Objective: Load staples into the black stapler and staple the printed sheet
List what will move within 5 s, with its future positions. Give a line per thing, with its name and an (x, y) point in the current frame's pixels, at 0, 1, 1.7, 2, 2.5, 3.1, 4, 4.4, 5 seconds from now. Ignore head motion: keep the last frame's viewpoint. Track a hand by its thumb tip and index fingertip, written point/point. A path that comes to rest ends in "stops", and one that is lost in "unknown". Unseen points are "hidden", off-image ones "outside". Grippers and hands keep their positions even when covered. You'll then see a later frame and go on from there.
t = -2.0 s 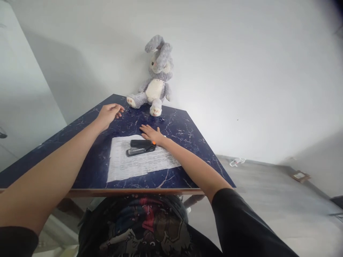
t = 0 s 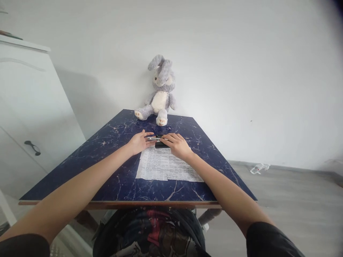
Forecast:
black stapler with orange button: (161, 143) (163, 150) stops
small silver staple strip: (133, 140) (133, 140) hidden hidden hidden hidden (154, 137) (154, 137) hidden
left hand: (148, 131)/(152, 134) (163, 145)/(159, 137) (133, 142)/(139, 139) (138, 140)/(140, 141) (157, 148)/(157, 148) (155, 151)/(156, 150) (158, 141)/(158, 138) (156, 140)/(158, 140) (156, 142)/(159, 143)
right hand: (169, 144)/(160, 140) (161, 150)/(157, 139) (192, 137)/(190, 137) (187, 136)/(185, 135) (163, 155)/(160, 144) (165, 154)/(160, 145) stops

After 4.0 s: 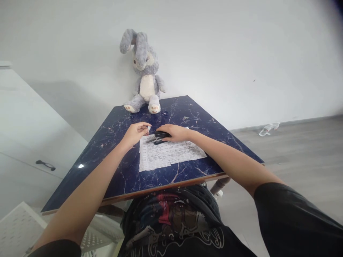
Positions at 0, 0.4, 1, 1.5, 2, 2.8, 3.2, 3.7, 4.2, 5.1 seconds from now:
black stapler with orange button: (162, 137) (162, 137) (163, 137) (163, 135) (163, 136) (163, 135) (165, 135) (159, 140) (163, 138) (188, 124)
printed paper sheet: (170, 151) (170, 151) (170, 151) (170, 151) (170, 151) (170, 151) (170, 151) (170, 151) (170, 151) (152, 134)
left hand: (151, 130)/(151, 127) (149, 130)/(151, 129) (150, 131)/(153, 132) (152, 132)/(157, 132) (155, 140)/(156, 136) (156, 142)/(157, 139) (153, 145)/(157, 137) (158, 147)/(156, 136) (155, 136)/(156, 132) (141, 127)/(139, 127)
right hand: (163, 140)/(155, 133) (163, 140)/(155, 133) (163, 140)/(156, 133) (164, 139)/(157, 133) (164, 139)/(158, 133) (164, 139)/(158, 134) (165, 139)/(162, 135) (159, 145)/(154, 139) (165, 142)/(166, 138) (192, 128)/(183, 125)

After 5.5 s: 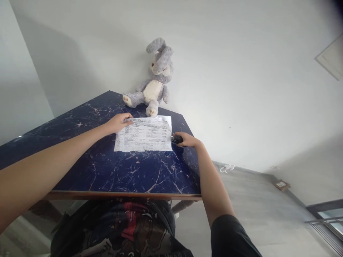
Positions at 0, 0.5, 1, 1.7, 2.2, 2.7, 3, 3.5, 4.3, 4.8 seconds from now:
black stapler with orange button: (177, 139) (171, 139) (176, 140) (159, 146) (162, 146) (161, 145) (162, 146) (163, 145) (163, 138) (163, 138)
printed paper sheet: (145, 134) (144, 134) (143, 135) (144, 157) (149, 155) stops
left hand: (135, 122)/(133, 121) (134, 122)/(132, 121) (134, 125)/(133, 123) (144, 148)/(144, 143) (145, 147)/(143, 142) (145, 134)/(143, 137) (143, 129)/(143, 134) (141, 132)/(142, 133) (141, 121)/(145, 125) (114, 94)/(121, 102)
right hand: (179, 145)/(173, 137) (170, 145)/(169, 141) (174, 145)/(173, 140) (153, 148)/(157, 144) (179, 135)/(179, 132) (169, 147)/(159, 142) (171, 150)/(159, 143) (167, 151)/(159, 144) (153, 134)/(151, 128) (131, 130)/(126, 122)

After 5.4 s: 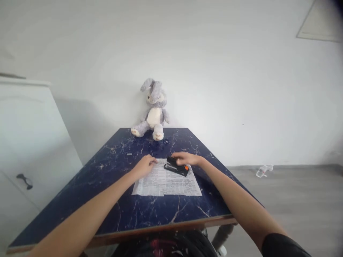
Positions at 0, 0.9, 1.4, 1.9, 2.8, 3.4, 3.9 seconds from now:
black stapler with orange button: (176, 166) (173, 166) (160, 160) (167, 163) (162, 168) (167, 165) (167, 165)
left hand: (152, 163)/(157, 164) (151, 151)/(154, 159) (148, 148)/(157, 156) (144, 148)/(143, 148) (162, 163)/(163, 151) (136, 154)/(138, 149) (132, 157)/(134, 158)
right hand: (174, 164)/(172, 163) (182, 169)/(172, 164) (167, 160)/(158, 158) (169, 168)/(168, 164) (162, 163)/(158, 162) (193, 147)/(188, 146) (188, 146)/(185, 146)

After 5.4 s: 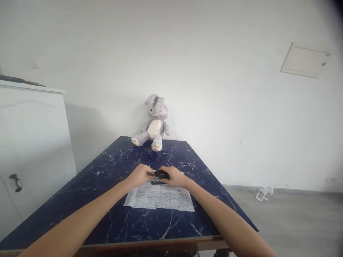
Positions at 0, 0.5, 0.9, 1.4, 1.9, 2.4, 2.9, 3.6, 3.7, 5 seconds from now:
left hand: (153, 177)/(155, 178) (151, 165)/(153, 170) (153, 172)/(157, 173) (154, 177)/(157, 177) (154, 178)/(156, 176) (154, 179)/(156, 176) (150, 181)/(155, 175) (151, 190)/(156, 177) (149, 186)/(154, 176) unknown
right hand: (162, 181)/(158, 174) (162, 178)/(161, 172) (162, 178)/(161, 172) (163, 178)/(160, 172) (163, 178)/(160, 171) (163, 178)/(160, 171) (164, 178)/(161, 172) (155, 186)/(151, 176) (155, 185)/(151, 176) unknown

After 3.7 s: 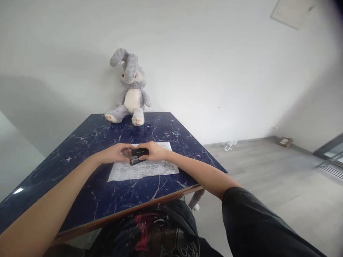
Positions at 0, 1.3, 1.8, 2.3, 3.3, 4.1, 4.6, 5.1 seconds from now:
black stapler with orange button: (139, 155) hidden hidden (152, 156) stops

